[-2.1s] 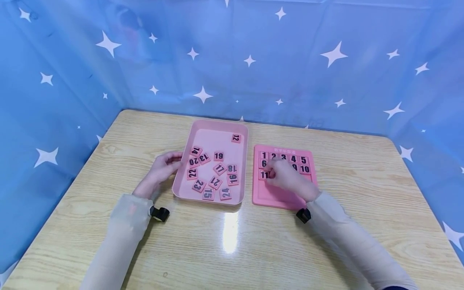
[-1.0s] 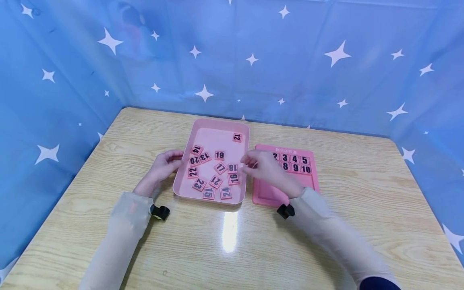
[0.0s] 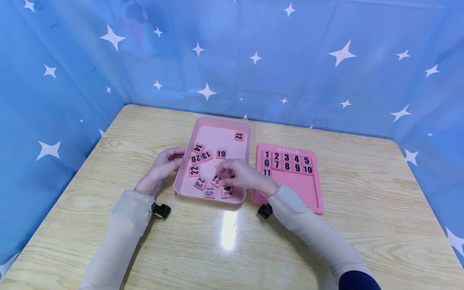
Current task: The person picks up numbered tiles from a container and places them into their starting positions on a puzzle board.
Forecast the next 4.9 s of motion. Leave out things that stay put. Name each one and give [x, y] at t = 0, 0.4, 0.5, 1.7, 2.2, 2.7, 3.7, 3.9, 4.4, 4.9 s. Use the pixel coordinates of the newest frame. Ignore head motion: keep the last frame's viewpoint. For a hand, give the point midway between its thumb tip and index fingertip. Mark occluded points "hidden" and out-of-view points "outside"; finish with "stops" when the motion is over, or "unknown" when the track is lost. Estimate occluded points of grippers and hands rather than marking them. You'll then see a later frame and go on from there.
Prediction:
pink number 12 tile: [239, 136] [239, 136] [239, 136] [234, 134] [231, 138] [231, 137] [230, 138] [229, 138] [231, 136] [269, 162]
right hand: [225, 178] [225, 168] [226, 166] [238, 134] [233, 137] [233, 137] [232, 138] [232, 139] [233, 139] [269, 162]

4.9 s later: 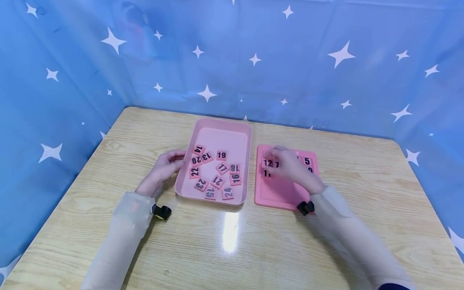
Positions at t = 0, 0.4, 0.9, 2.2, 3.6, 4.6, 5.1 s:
pink number 12 tile: [268, 163] [279, 174] [278, 175] hidden hidden [278, 175] [278, 175]
pink number 13 tile: [207, 157] [207, 157] [207, 157] [206, 157] [221, 148] [291, 185] [293, 183]
right hand: [269, 163] [280, 176] [282, 177] [211, 152] [227, 152] [298, 188] [297, 188]

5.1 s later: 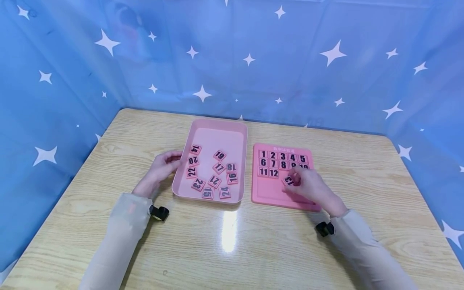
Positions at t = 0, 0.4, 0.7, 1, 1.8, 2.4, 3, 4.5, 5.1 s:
pink number 14 tile: [195, 149] [195, 149] [195, 149] [195, 149] [195, 149] [195, 149] [195, 149] [197, 148] [229, 143]
right hand: [293, 185] [298, 186] [297, 186] [297, 184] [294, 181] [281, 156] [213, 138] [205, 150] [238, 143]

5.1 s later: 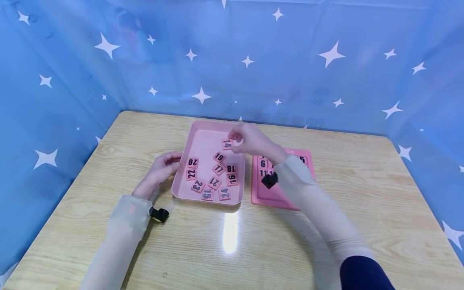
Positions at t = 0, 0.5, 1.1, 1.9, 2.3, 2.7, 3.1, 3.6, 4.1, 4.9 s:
pink number 14 tile: [228, 144] [276, 169] [297, 187] [298, 189] [297, 183] [295, 177] stops
right hand: [236, 145] [286, 170] [306, 190] [305, 194] [306, 188] [304, 180] [303, 179] [281, 157] [242, 160] [223, 183]

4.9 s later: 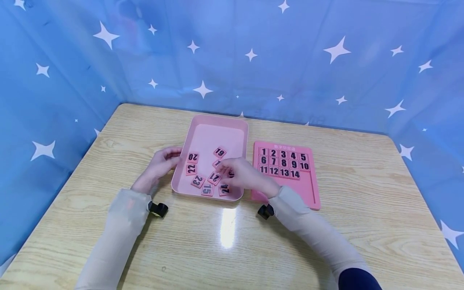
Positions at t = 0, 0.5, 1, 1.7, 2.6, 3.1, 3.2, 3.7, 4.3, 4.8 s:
pink number 15 tile: [207, 189] [207, 190] [206, 190] [243, 177] [291, 191] [297, 191] [297, 191] [299, 189] [307, 184] [307, 175]
right hand: [224, 179] [214, 190] [216, 192] [251, 178] [300, 193] [306, 192] [307, 193] [308, 195] [316, 187] [317, 177]

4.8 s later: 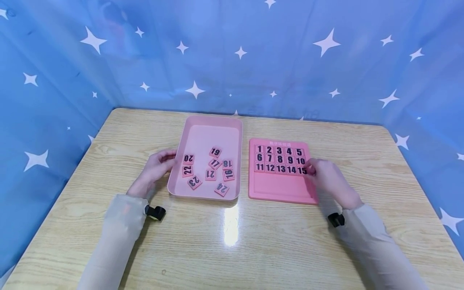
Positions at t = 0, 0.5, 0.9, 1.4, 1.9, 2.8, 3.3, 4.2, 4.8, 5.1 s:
pink number 16 tile: [228, 174] [228, 174] [228, 174] [228, 174] [228, 174] [227, 173] [223, 171] [221, 171] [238, 163] [259, 172]
right hand: [313, 172] [300, 164] [253, 150] [225, 146] [226, 160] [229, 175] [222, 173] [229, 173] [245, 166] [266, 176]

